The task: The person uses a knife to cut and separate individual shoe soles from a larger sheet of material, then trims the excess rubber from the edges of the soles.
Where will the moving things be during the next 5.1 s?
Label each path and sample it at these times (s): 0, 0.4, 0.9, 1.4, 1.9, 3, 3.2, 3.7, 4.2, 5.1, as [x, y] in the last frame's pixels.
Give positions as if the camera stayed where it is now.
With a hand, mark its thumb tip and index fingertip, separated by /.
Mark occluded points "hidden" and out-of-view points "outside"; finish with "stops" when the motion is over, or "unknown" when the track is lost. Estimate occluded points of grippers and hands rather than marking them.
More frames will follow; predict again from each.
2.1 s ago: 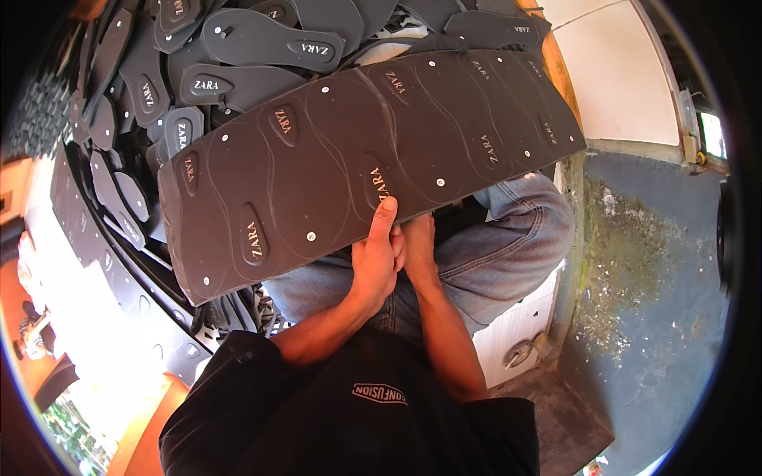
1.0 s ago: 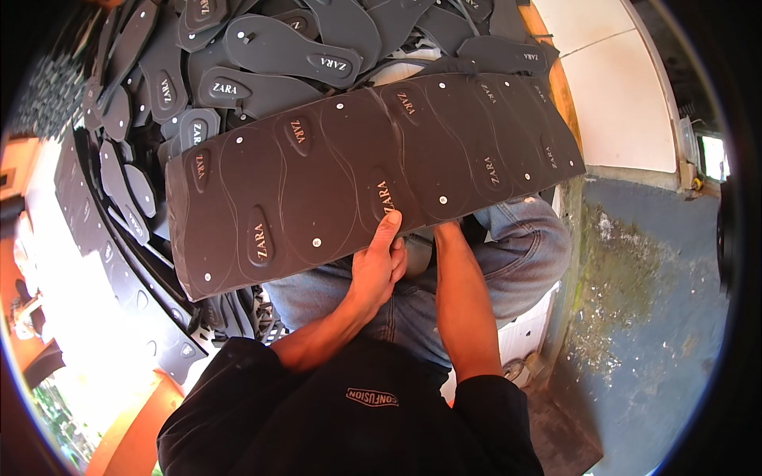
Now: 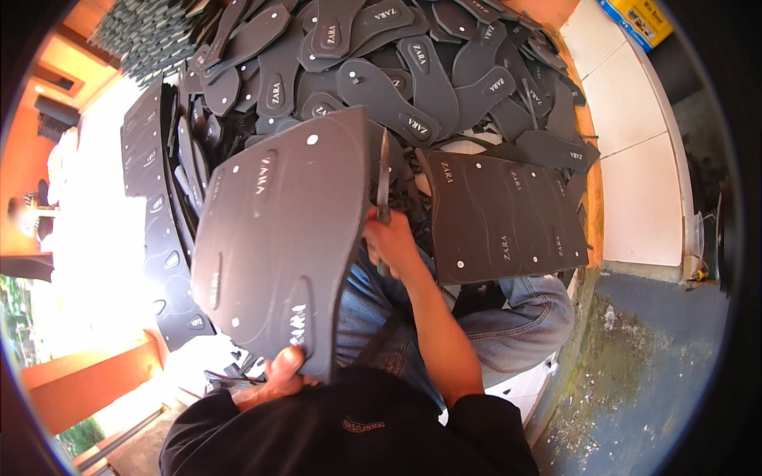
knife: [383, 184] [512, 253] [509, 295] [481, 325] [442, 356] [444, 350] [442, 345] [438, 339] [430, 272] hidden
black rubber sheet of soles: [505, 217] [505, 217] [505, 217] [505, 219] [464, 259] [468, 257] [467, 256] [465, 254] [459, 253] [445, 252]
black rubber half sheet: [280, 238] [304, 238] [172, 276] [179, 292] stops
left hand: [287, 346]/[306, 375] [250, 354]/[278, 322] [177, 268]/[202, 279] [448, 241]/[446, 246] [401, 294]/[405, 299] [410, 306]/[416, 308] [408, 306]/[414, 307] [408, 306]/[415, 306] [404, 306]/[410, 307] [399, 304]/[408, 310]
right hand: [363, 225]/[362, 223] [464, 279]/[465, 274] [472, 309]/[471, 306] [453, 340]/[454, 336] [430, 378]/[428, 373] [435, 367]/[433, 367] [434, 358]/[432, 359] [428, 340]/[430, 337] [422, 321]/[431, 306] [436, 294]/[443, 274]

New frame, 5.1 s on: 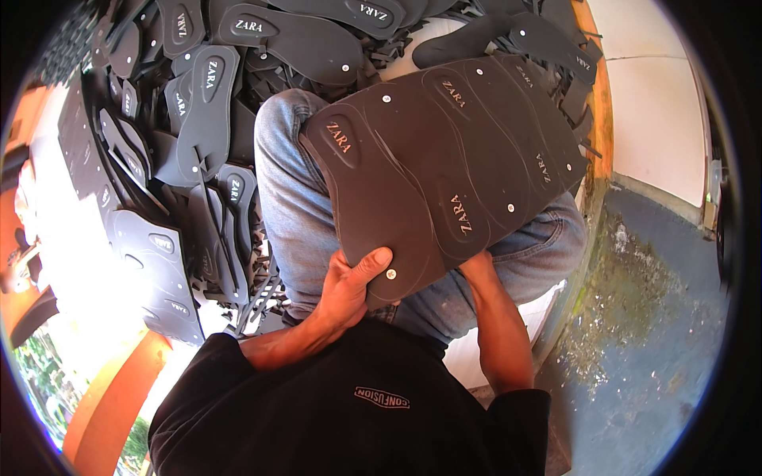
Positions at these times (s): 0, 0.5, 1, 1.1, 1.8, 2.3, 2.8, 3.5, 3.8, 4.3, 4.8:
knife: hidden hidden [359, 95] [356, 86] [489, 157] [472, 217] [483, 264] [455, 311] [452, 303] [442, 279] [438, 258]
black rubber sheet of soles: [438, 173] [438, 172] [446, 168] [494, 113] stops
black ZARA shoe sole: hidden hidden [375, 204] [375, 202] [303, 172] [336, 172] [386, 218] [381, 218] [377, 212] [375, 208] [376, 203]
left hand: [384, 245]/[396, 248] [386, 247]/[396, 250] [383, 248]/[394, 249] [381, 257]/[393, 253] [148, 215]/[192, 166] [360, 193]/[364, 181] [391, 241]/[397, 226] [390, 240]/[395, 229] [391, 240]/[389, 229] [392, 239]/[389, 228] [398, 233]/[393, 222]
right hand: [431, 219]/[438, 192] [402, 202]/[410, 180] [390, 175]/[399, 157] [384, 150]/[393, 133] [426, 181]/[426, 181] [442, 235]/[427, 230] [461, 285]/[464, 276] [452, 325]/[451, 320] [450, 316]/[451, 314] [437, 286]/[438, 279] [403, 258]/[411, 234]

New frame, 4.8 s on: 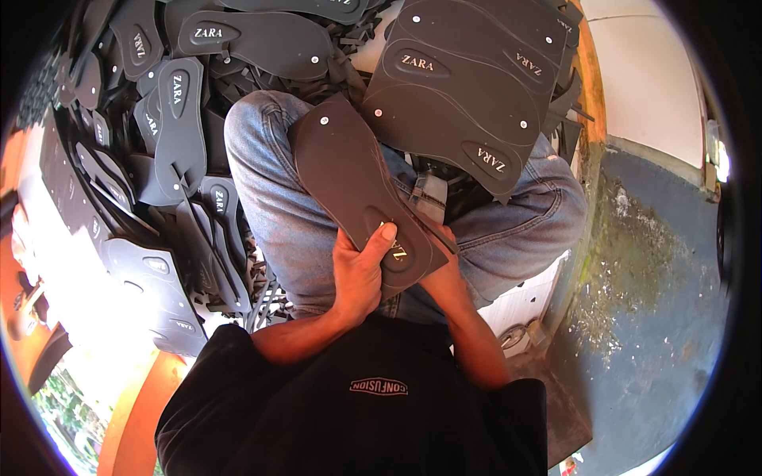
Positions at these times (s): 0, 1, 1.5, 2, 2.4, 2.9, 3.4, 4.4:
knife: [435, 244] [415, 188] [438, 234] [466, 141] [543, 175] [483, 243] [456, 193] [433, 241]
black ZARA shoe sole: [363, 196] [349, 246] [366, 263] [380, 273] [425, 110] [407, 167] [384, 186] [365, 264]
left hand: [390, 226]/[384, 214] [316, 165]/[327, 159] [374, 176]/[372, 190] [393, 197]/[396, 204] [444, 198]/[442, 189] [446, 199]/[450, 213] [423, 230]/[425, 237] [379, 174]/[378, 189]
right hand: [400, 247]/[406, 221] [375, 232]/[375, 235] [427, 239]/[443, 257] [438, 175]/[437, 204] [483, 183]/[475, 203] [473, 256]/[480, 277] [451, 212]/[458, 223] [424, 247]/[436, 258]

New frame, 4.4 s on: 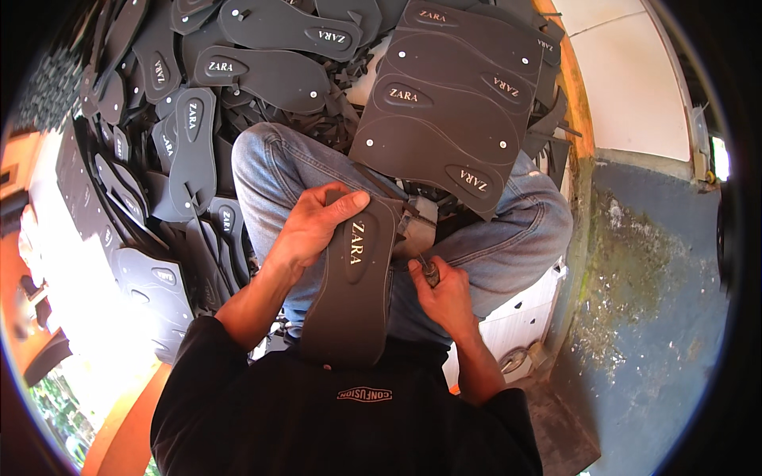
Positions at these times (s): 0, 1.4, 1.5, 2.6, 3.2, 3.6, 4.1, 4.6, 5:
knife: [421, 259] [452, 268] [450, 268] [484, 230] [512, 240] [476, 262] [448, 286] [443, 296] [433, 286]
black rubber sheet of soles: [450, 101] [450, 101] [450, 101] [450, 101] [455, 90] [451, 156] [416, 167] [424, 175] [413, 168]
black ZARA shoe sole: [352, 276] [369, 196] [366, 196] hidden hidden hidden hidden hidden hidden
left hand: [365, 194]/[365, 208] [414, 231]/[419, 239] [413, 233]/[418, 240] [377, 180]/[381, 179] [476, 172]/[480, 179] [394, 208]/[400, 212] [379, 223]/[389, 222] [383, 225]/[395, 223] [379, 233]/[390, 232]
right hand: [412, 264]/[426, 276] [445, 283]/[453, 298] [444, 282]/[452, 296] [461, 240]/[466, 248] [482, 249]/[480, 257] [448, 286]/[450, 285] [435, 311]/[436, 306] [441, 318]/[438, 313] [434, 308]/[432, 305]

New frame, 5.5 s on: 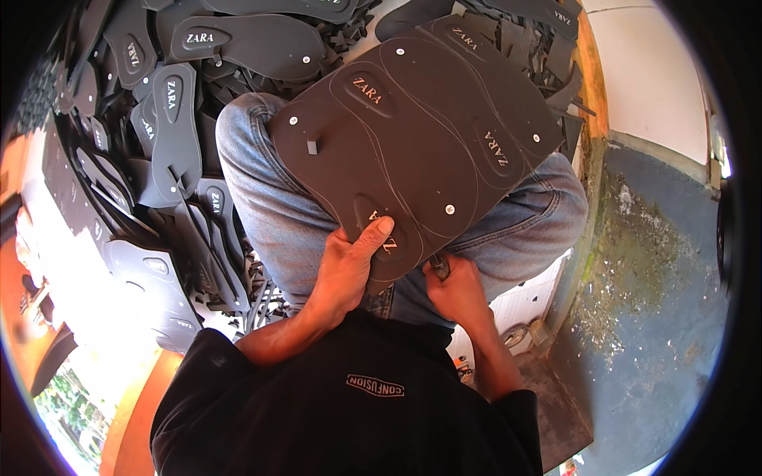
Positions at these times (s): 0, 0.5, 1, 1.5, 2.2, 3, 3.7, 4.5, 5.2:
knife: [436, 259] [431, 255] hidden hidden hidden hidden hidden [418, 159] [447, 222]
black rubber sheet of soles: [417, 145] [416, 146] [413, 148] [413, 146] [406, 145] [399, 144] [399, 145] [444, 106] [444, 106]
black ZARA shoe sole: hidden hidden hidden hidden hidden hidden [344, 189] [325, 250] [382, 280]
left hand: [384, 218]/[393, 216] [386, 219]/[394, 218] [389, 216]/[397, 217] [392, 212]/[397, 223] [384, 210]/[393, 227] [381, 217]/[392, 230] [376, 220]/[390, 229] [280, 220]/[311, 208] [409, 222]/[408, 219]
right hand: [430, 269]/[433, 266] [422, 257]/[422, 249] [398, 241]/[405, 219] [382, 227]/[389, 202] [389, 200]/[397, 179] [394, 166]/[401, 147] [398, 142]/[404, 125] [349, 205]/[355, 214] [433, 229]/[447, 237]

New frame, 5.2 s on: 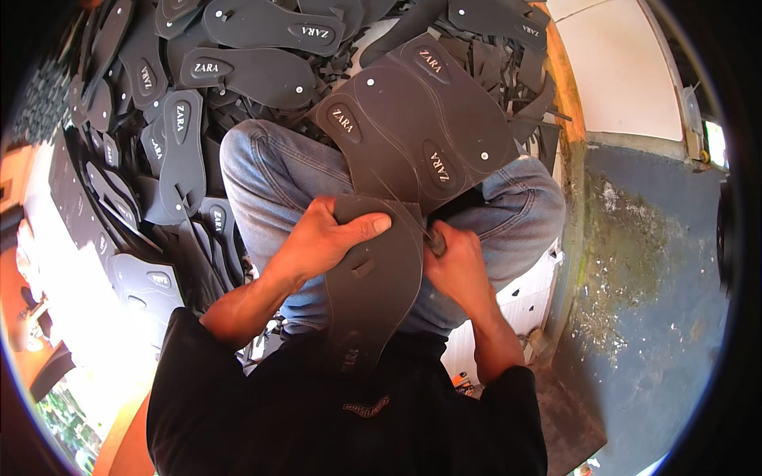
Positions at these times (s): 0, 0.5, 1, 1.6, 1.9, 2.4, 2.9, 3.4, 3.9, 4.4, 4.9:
knife: [430, 228] [540, 141] [464, 237] [452, 180] [416, 243] [417, 245] [450, 144] [484, 230] [446, 251] [461, 208] [459, 196]
black ZARA shoe sole: [369, 280] [365, 157] [380, 174] [350, 207] [336, 239] [345, 280] [363, 281] [352, 183] [352, 197] [205, 57] [117, 17]
left hand: [390, 223]/[391, 224] [370, 188]/[390, 192] [410, 197]/[419, 208] [377, 255]/[380, 253] [291, 164]/[312, 166] [358, 196]/[364, 207] [373, 181]/[388, 197] [415, 205]/[423, 207] [411, 238]/[415, 234] [272, 116]/[274, 98] [354, 180]/[349, 170]
right hand: [417, 235]/[431, 243] [472, 157]/[468, 174] [455, 251]/[465, 268] [418, 219]/[416, 229] [393, 284]/[405, 289] [408, 257]/[422, 267] [425, 182]/[423, 196] [457, 243]/[462, 259] [440, 260]/[450, 270] [440, 226]/[448, 242] [440, 215]/[443, 223]

